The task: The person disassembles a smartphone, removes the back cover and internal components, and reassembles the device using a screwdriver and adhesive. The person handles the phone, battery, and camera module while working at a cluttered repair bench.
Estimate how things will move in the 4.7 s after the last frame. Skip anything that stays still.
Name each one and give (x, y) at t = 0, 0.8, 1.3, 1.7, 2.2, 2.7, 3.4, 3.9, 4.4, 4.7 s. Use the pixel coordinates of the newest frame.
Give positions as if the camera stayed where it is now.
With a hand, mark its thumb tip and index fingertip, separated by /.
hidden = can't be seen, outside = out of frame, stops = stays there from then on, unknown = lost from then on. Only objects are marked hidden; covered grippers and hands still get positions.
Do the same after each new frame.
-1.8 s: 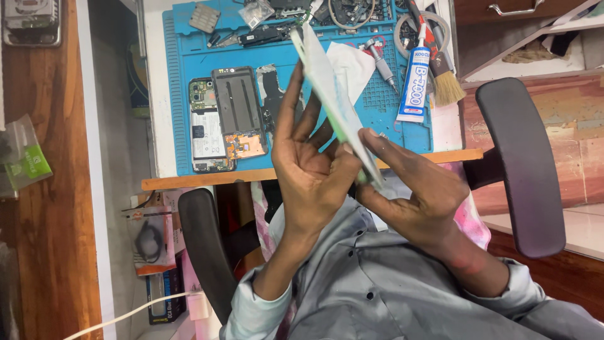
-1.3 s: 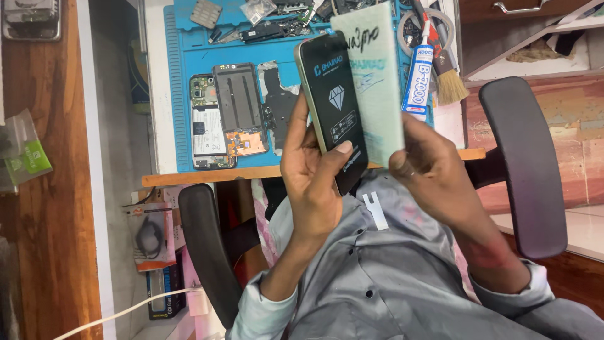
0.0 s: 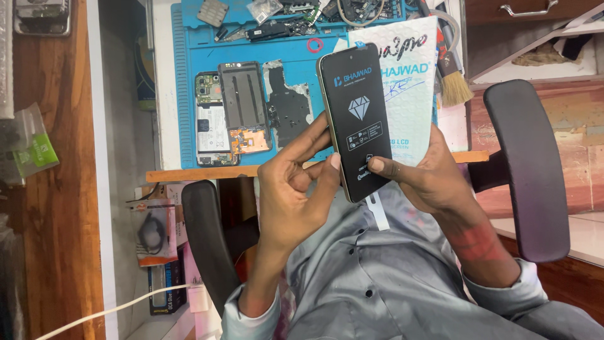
smartphone with back cover removed: (357, 121) (350, 141) (354, 146) (354, 166) (357, 139) (352, 139) (357, 132) (361, 120) (371, 128) (381, 148)
white LCD packaging sleeve: (404, 85) (381, 96) (386, 98) (386, 108) (384, 92) (381, 94) (382, 102) (404, 84) (435, 98) (395, 104)
left hand: (339, 159)/(328, 110) (326, 137)/(314, 76) (323, 125)/(322, 76) (304, 109)/(312, 99) (340, 165)/(328, 128) (344, 174)/(327, 128) (371, 176)/(353, 142) (356, 172)/(334, 142) (340, 162)/(331, 154) (352, 168)/(315, 125)
right hand: (373, 164)/(378, 109) (372, 179)/(359, 125) (374, 182)/(362, 127) (376, 197)/(358, 138) (378, 173)/(359, 124) (373, 172)/(358, 128) (379, 179)/(344, 115) (373, 163)/(368, 120) (363, 170)/(372, 140) (399, 188)/(359, 132)

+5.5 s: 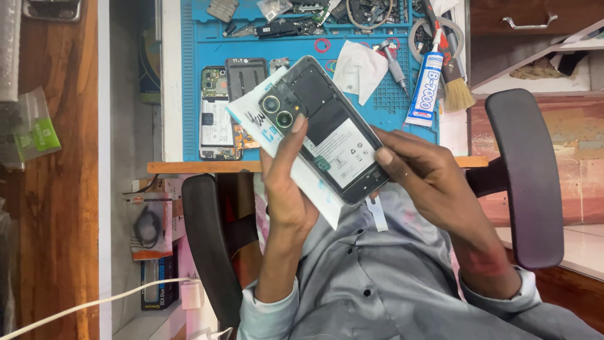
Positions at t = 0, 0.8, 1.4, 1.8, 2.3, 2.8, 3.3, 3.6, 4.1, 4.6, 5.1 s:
smartphone with back cover removed: (326, 130) (335, 148) (335, 149) (336, 141) (334, 136) (332, 137) (331, 137) (329, 137) (329, 140) (337, 139) (333, 143)
white LCD packaging sleeve: (274, 142) (305, 166) (302, 162) (295, 149) (310, 168) (325, 187) (340, 206) (331, 192) (316, 168) (300, 143) (291, 150)
left hand: (302, 120)/(304, 88) (347, 173)/(346, 109) (350, 167)/(342, 113) (352, 147)/(322, 114) (358, 133)/(297, 97) (356, 130)/(301, 101) (355, 130)/(302, 99) (362, 136)/(301, 99) (361, 143)/(291, 96) (354, 144)/(298, 95) (351, 143)/(277, 107)
right hand: (381, 160)/(363, 140) (364, 157)/(368, 143) (366, 158)/(367, 147) (372, 152)/(369, 139) (367, 154)/(371, 138) (366, 156)/(371, 141) (364, 155)/(369, 140) (361, 159)/(365, 143) (361, 156)/(367, 139) (367, 151)/(366, 138) (368, 153)/(366, 140)

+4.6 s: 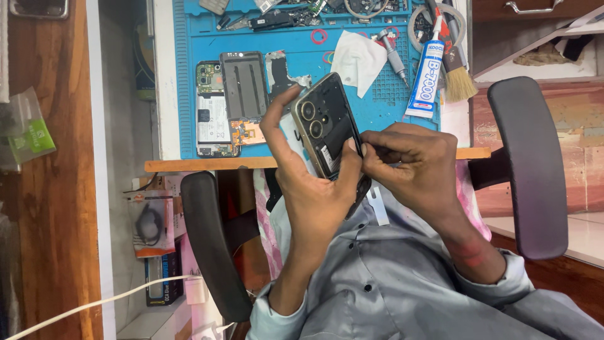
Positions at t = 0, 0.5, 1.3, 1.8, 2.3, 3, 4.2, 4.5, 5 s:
smartphone with back cover removed: (332, 135) (328, 139) (320, 139) (314, 138) (311, 143) (311, 136) (304, 131) stops
white LCD packaging sleeve: (294, 140) (285, 148) (339, 109) (342, 110) (334, 114) (334, 109) (328, 103) stops
left hand: (350, 139)/(291, 91) (347, 139)/(270, 104) (349, 146)/(282, 93) (349, 147)/(268, 91) (343, 152)/(262, 98) (350, 155)/(260, 100) (347, 145)/(226, 116) (342, 133)/(229, 111) (343, 142)/(231, 109)
right hand: (364, 147)/(363, 134) (365, 148)/(362, 135) (351, 154)/(356, 137) (350, 155)/(355, 137) (355, 155)/(345, 133) (354, 189)/(345, 122) (347, 154)/(346, 123) (345, 152)/(347, 123) (339, 150)/(346, 125)

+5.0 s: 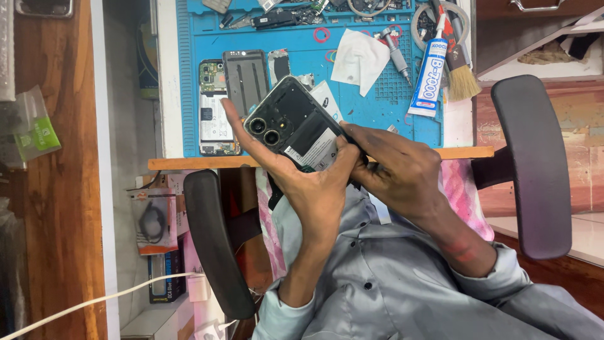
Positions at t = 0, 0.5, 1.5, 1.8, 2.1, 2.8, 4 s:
smartphone with back cover removed: (304, 132) (303, 133) (301, 129) (300, 130) (321, 131) (352, 66) (410, 172)
white LCD packaging sleeve: (327, 100) (322, 99) (326, 101) (325, 101) (340, 99) (365, 153) (363, 109)
left hand: (344, 143)/(232, 111) (350, 146)/(226, 118) (359, 152)/(216, 109) (356, 147)/(221, 116) (357, 147)/(257, 115) (373, 99)/(325, 46) (367, 157)/(359, 124)
right hand: (340, 151)/(347, 126) (344, 152)/(349, 125) (366, 142)/(350, 122) (356, 144)/(345, 123) (354, 144)/(346, 124) (377, 90)/(385, 88) (431, 132)/(414, 138)

